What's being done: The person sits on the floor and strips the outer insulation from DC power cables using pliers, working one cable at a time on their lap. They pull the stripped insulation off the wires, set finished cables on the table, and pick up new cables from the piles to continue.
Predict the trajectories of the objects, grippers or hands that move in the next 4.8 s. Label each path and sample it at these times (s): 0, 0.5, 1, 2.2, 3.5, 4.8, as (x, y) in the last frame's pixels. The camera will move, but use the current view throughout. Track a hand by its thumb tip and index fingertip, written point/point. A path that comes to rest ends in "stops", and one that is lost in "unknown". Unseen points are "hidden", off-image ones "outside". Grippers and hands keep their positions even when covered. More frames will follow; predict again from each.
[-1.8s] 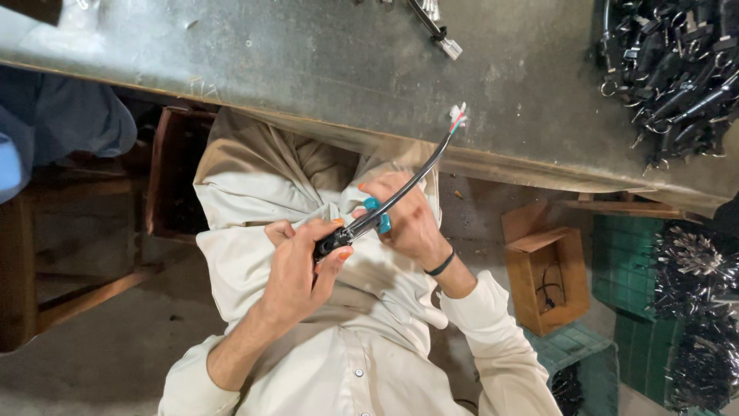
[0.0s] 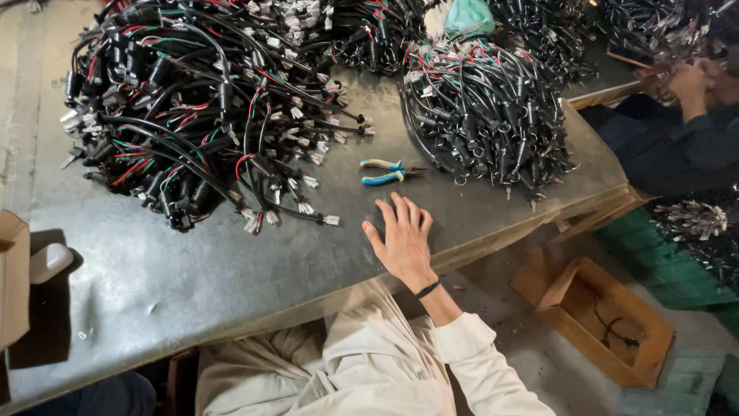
black cable with white connector: hidden hidden hidden (258, 325) (319, 239) (275, 343)
right hand: (367, 226)/(379, 201) (367, 228)/(380, 203) (366, 224)/(378, 198) (328, 399)/(331, 399) (362, 272)/(365, 282) (352, 401)/(356, 400)

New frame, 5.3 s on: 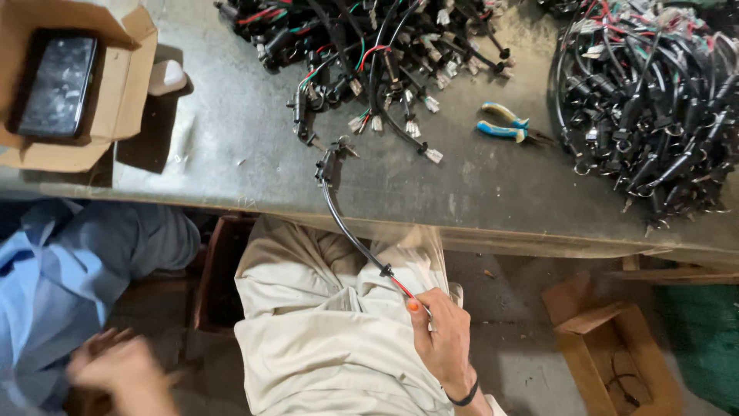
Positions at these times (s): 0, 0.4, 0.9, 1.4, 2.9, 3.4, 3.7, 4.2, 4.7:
blue and cream handled pliers: (510, 126) (510, 126) (510, 126) (510, 126) (510, 126) (510, 126) (510, 126) (510, 126) (514, 148)
black cable with white connector: (352, 237) (350, 238) (366, 270) (451, 262) hidden (421, 213) (456, 258) (441, 242) (387, 198)
left hand: (56, 323)/(85, 318) (139, 302)/(147, 308) (352, 239)/(365, 227) (387, 246)/(365, 228) unknown
right hand: (412, 301)/(416, 306) (408, 302)/(412, 305) (412, 322)/(428, 336) (510, 282)/(508, 262) unknown

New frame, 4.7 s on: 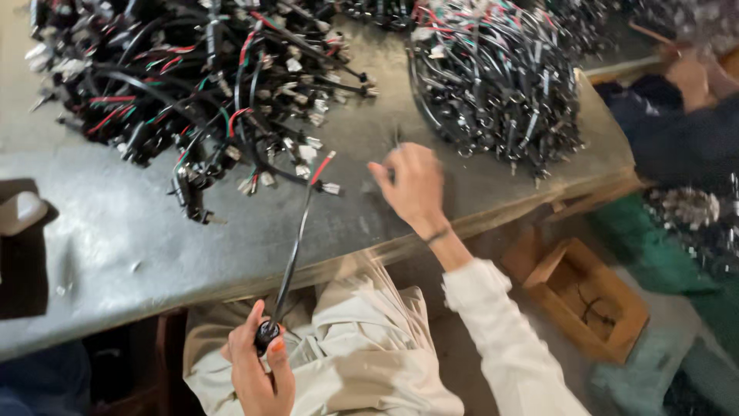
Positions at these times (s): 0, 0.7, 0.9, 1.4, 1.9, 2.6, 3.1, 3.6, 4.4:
blue and cream handled pliers: (397, 156) (334, 340) (339, 325) (334, 334) (329, 341) (333, 341) (329, 347) stops
black cable with white connector: (297, 245) (333, 275) (336, 286) (309, 268) (307, 269) (326, 269) (314, 271) (320, 282) (323, 274)
left hand: (280, 335)/(259, 306) (298, 336)/(289, 322) (303, 350)/(294, 337) (295, 339)/(274, 327) (293, 342)/(272, 328) (300, 346)/(283, 331) (295, 347)/(273, 333) (297, 356)/(277, 340) (306, 352)/(284, 338)
right hand: (373, 168)/(391, 169) (346, 357)/(333, 328) (341, 323)/(329, 311) (330, 344)/(328, 324) (324, 349)/(323, 330) (328, 350)/(328, 331) (329, 358)/(325, 339) (333, 363)/(321, 340) (334, 359)/(330, 343)

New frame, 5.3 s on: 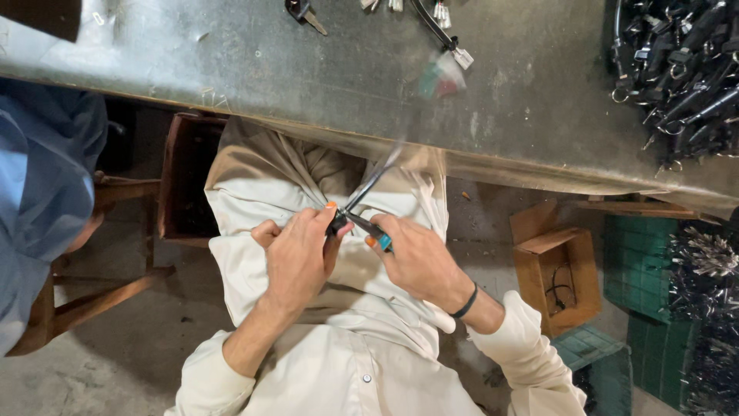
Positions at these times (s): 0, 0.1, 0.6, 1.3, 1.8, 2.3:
blue and cream handled pliers: (374, 232) (375, 231) (373, 228) (526, 55) (515, 48) (515, 48)
black cable with white connector: (389, 159) (390, 146) (394, 144) hidden hidden hidden
left hand: (347, 228)/(332, 208) (348, 222)/(332, 202) (351, 219)/(335, 200) (442, 147)/(457, 105) (164, 143)/(158, 136) (221, 134)/(220, 130)
right hand: (372, 243)/(377, 220) (372, 242)/(379, 220) (370, 238)/(377, 218) (478, 102)/(518, 65) (400, 146)/(366, 94) (425, 131)/(388, 132)

